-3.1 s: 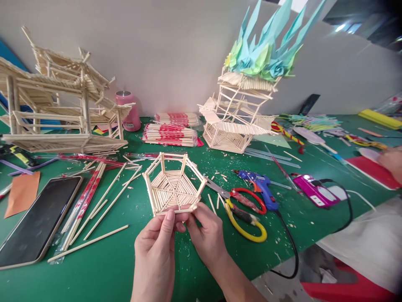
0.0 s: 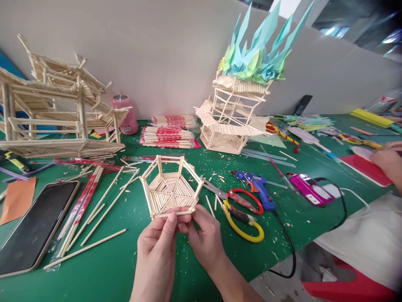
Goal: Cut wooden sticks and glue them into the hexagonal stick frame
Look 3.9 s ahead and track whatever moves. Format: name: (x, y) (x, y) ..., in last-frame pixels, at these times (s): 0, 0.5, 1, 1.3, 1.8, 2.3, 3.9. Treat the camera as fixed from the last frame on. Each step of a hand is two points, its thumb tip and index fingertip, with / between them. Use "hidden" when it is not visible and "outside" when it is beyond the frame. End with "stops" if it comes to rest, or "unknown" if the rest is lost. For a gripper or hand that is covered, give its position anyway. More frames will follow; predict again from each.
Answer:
left hand: (181, 213)/(185, 212) (181, 213)/(185, 212) (181, 212)/(184, 211) (177, 212)/(183, 212) (180, 210)/(183, 211) (179, 210)/(184, 211) (171, 243)/(184, 233)

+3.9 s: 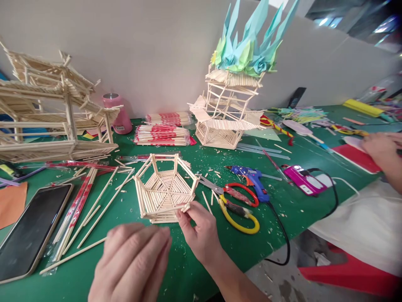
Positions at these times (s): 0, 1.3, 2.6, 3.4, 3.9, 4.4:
short wooden stick: hidden hidden (183, 261) (208, 244) (209, 246) (211, 250)
red and yellow scissors: (229, 200) (229, 200) (229, 202) (234, 239) (240, 277) (241, 279)
left hand: (165, 240)/(177, 229) (175, 209)/(177, 214) (187, 262)/(186, 263) (212, 247)/(208, 249) (209, 252)/(215, 256) (212, 257)/(217, 257)
right hand: (181, 209)/(174, 215) (180, 211)/(178, 222) (242, 199)/(238, 200) unknown

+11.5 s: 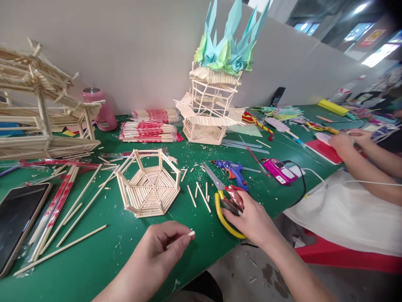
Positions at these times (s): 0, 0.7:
short wooden stick: (190, 234) (177, 232)
red and yellow scissors: (226, 200) (220, 191)
left hand: (195, 233)/(197, 245) (177, 241)/(178, 228)
right hand: (225, 206)/(228, 193) (190, 224)/(186, 235)

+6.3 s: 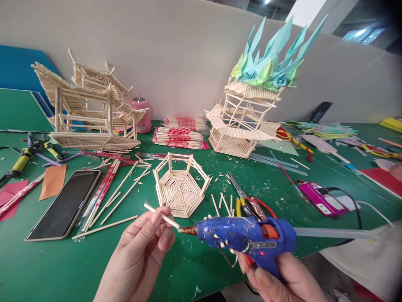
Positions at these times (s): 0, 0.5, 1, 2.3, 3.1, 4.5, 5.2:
short wooden stick: (162, 216) (162, 217) (164, 219) (180, 222) (183, 213) (181, 207) (182, 209)
blue hot glue gun: hidden hidden (262, 224) (265, 185) stops
left hand: (160, 210)/(171, 210) (162, 210)/(172, 211) (165, 212)/(173, 213) (184, 220)/(182, 239) (188, 212)/(192, 206) (186, 205)/(188, 202) (186, 207)/(189, 203)

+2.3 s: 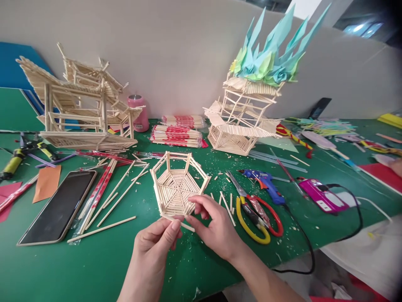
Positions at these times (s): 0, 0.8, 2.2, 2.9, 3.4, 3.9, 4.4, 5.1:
short wooden stick: (178, 223) (182, 214) (180, 208) (181, 210) (181, 211) (180, 215) (178, 217) (178, 219)
left hand: (182, 221)/(180, 241) (186, 213)/(191, 207) (185, 206)/(186, 202) (185, 208)/(188, 204) (186, 208)/(189, 207) (183, 211)/(186, 212) (180, 213)/(184, 213) (180, 215)/(184, 216)
right hand: (188, 215)/(187, 203) (187, 209)/(185, 209) (191, 209)/(187, 208) (191, 208)/(188, 208) (191, 209)/(188, 208) (190, 211)/(187, 206) (220, 212)/(213, 222) (217, 209)/(217, 191)

